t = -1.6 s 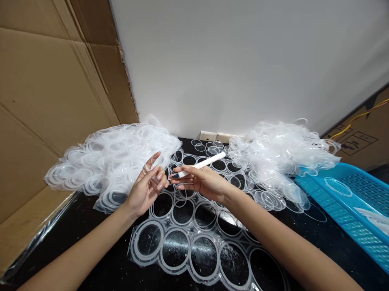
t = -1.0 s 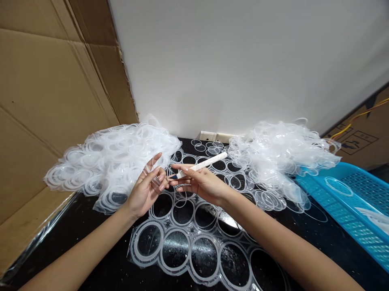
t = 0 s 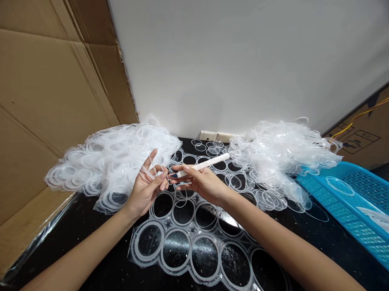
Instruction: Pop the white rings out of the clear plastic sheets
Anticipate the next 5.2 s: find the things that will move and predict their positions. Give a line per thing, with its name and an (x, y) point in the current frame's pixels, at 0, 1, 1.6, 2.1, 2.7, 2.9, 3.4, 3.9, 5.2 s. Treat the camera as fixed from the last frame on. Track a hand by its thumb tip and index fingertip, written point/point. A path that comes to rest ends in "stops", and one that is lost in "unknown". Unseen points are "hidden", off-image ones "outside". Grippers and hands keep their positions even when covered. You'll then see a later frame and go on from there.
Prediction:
white-handled craft knife: (202, 166) (203, 168) (208, 169) (202, 169) (214, 159) (203, 180) (182, 171) (202, 170) (193, 159)
bunch of white rings: (148, 173) (147, 173) (149, 177) (144, 172) (134, 165) (135, 167) (155, 174) (164, 168) (170, 189)
left hand: (167, 174)/(156, 148) (168, 173)/(156, 149) (168, 176)/(160, 151) (157, 166)/(153, 148) (152, 161)/(151, 171) (146, 156)/(151, 156) (165, 177)/(166, 160) (183, 164)/(178, 149) (173, 193)/(184, 181)
right hand: (183, 166)/(174, 169) (181, 169)/(170, 165) (185, 167)/(179, 158) (182, 169)/(170, 170) (191, 160)/(183, 160) (186, 172)/(177, 168) (178, 167)/(173, 159) (188, 164)/(181, 159) (178, 169)/(177, 172)

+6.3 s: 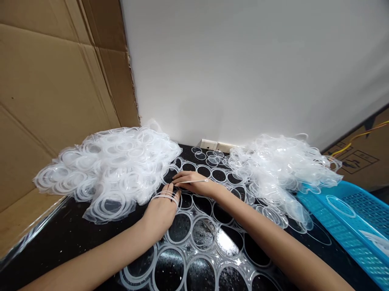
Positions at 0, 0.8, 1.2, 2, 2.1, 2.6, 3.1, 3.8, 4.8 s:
white-handled craft knife: (192, 181) (201, 156) (189, 171) (187, 176) (189, 169) (216, 138) (214, 160) (287, 136) (204, 178)
bunch of white rings: (166, 197) (165, 202) (165, 202) (165, 201) (166, 200) (167, 199) (162, 197) (159, 184) (173, 205)
left hand: (171, 203)/(178, 189) (166, 207)/(178, 192) (165, 208)/(176, 194) (168, 206)/(177, 191) (167, 207)/(178, 192) (168, 206)/(179, 191) (174, 180)/(185, 177) (175, 184)/(180, 165) (185, 214)/(191, 201)
right hand: (176, 185)/(171, 185) (180, 163)/(176, 164) (173, 182)/(169, 184) (175, 174)/(168, 170) (179, 164)/(172, 160) (194, 139)/(188, 140) (197, 161)/(188, 165) (254, 133)/(245, 135) (187, 186)/(184, 189)

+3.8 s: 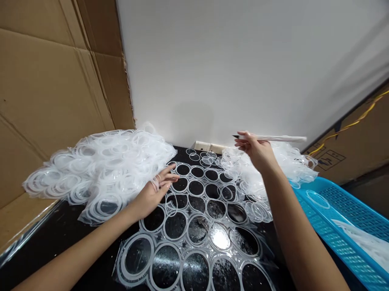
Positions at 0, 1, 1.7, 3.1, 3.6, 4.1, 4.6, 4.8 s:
white-handled craft knife: (270, 138) (199, 178) (199, 155) (220, 186) (214, 203) (228, 149) (274, 171) (278, 172)
bunch of white rings: (156, 184) (169, 204) (170, 204) (186, 204) (185, 202) (185, 204) (206, 182) (218, 188)
thin white ring: hidden hidden hidden (199, 203) (199, 203) (199, 185) (242, 191) (253, 188)
left hand: (171, 183)/(176, 165) (181, 212)/(187, 200) (176, 212)/(188, 201) (194, 212)/(199, 201) (195, 210)/(199, 197) (193, 211)/(200, 197) (228, 187)/(226, 175) (246, 195)/(234, 175)
right hand: (243, 136)/(235, 137) (183, 185)/(180, 189) (191, 155)/(186, 155) (205, 192)/(199, 192) (199, 197)/(193, 193) (218, 150)/(213, 151) (256, 170)/(243, 174) (264, 169)/(251, 173)

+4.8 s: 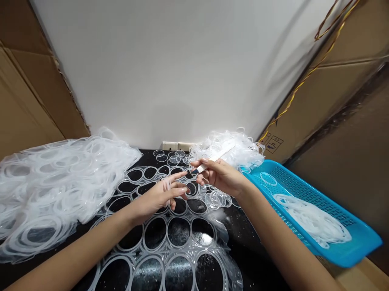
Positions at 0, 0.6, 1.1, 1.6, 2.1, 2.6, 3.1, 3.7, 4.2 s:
white-handled craft knife: (211, 161) (202, 166) (194, 177) (191, 179) (187, 195) (206, 150) (209, 165) (200, 170) (203, 168)
bunch of white rings: (167, 185) (157, 194) (163, 194) (168, 214) (168, 212) (169, 212) (162, 191) (159, 199) (154, 201)
thin white ring: (194, 179) (177, 178) hidden hidden hidden hidden hidden hidden hidden
thin white ring: hidden hidden hidden (181, 206) (180, 207) (190, 181) (190, 199) (180, 196) hidden
left hand: (187, 188)/(187, 170) (165, 175)/(172, 174) (169, 199)/(184, 187) (168, 220)/(183, 207) (167, 221)/(180, 208) (168, 222)/(180, 208) (179, 191)/(183, 178) (167, 183)/(174, 185) (168, 186)/(179, 178)
right hand: (200, 160)/(191, 165) (193, 162)/(185, 166) (181, 183)/(179, 187) (176, 189)/(175, 196) (174, 199)/(170, 200) (198, 148)/(194, 149) (195, 171)/(189, 179) (189, 169)/(183, 175) (191, 166)/(184, 173)

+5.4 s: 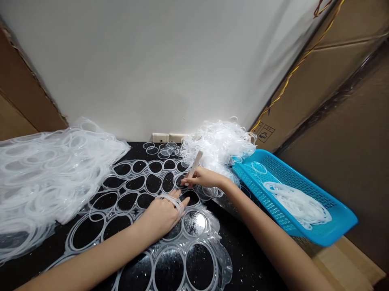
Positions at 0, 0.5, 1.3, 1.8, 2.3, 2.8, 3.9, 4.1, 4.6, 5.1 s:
white-handled craft knife: (193, 169) (197, 179) (198, 193) (225, 161) (209, 150) (199, 151) (177, 175) (185, 160) (174, 175) (215, 143)
bunch of white rings: (173, 201) (172, 200) (171, 199) (169, 203) (157, 176) (137, 164) (155, 183) stops
left hand: (182, 211)/(188, 197) (185, 211)/(189, 196) (184, 209)/(187, 196) (183, 214)/(187, 199) (180, 182)/(177, 163) (147, 154)/(153, 143) (161, 190)/(168, 178) stops
right hand: (182, 181)/(182, 186) (183, 185)/(180, 189) (183, 191)/(175, 187) (212, 153)/(205, 147) (193, 160)/(184, 165) (179, 157)/(175, 162) (167, 170)/(165, 176) (169, 165)/(167, 172) (164, 174)/(163, 179) (206, 139)/(201, 135)

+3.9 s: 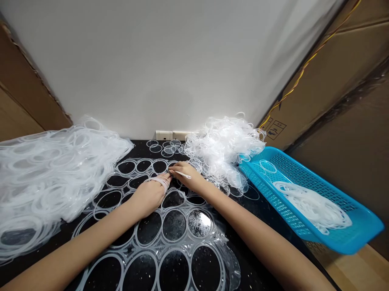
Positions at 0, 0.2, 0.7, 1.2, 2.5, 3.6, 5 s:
white-handled craft knife: (181, 174) (189, 159) (178, 174) (221, 141) (176, 158) (166, 173) (157, 157)
bunch of white rings: (159, 182) (159, 184) (159, 182) (159, 183) (151, 177) (151, 178) (128, 177)
left hand: (165, 189)/(172, 177) (166, 190)/(173, 179) (165, 189)/(174, 178) (166, 191)/(173, 180) (148, 183)/(159, 177) (150, 187)/(158, 177) (132, 183)/(141, 175)
right hand: (170, 169)/(169, 175) (173, 164)/(171, 171) (168, 173)/(167, 177) (211, 136)/(206, 132) (162, 163)/(159, 170) (164, 167)/(159, 165) (142, 163)/(141, 169)

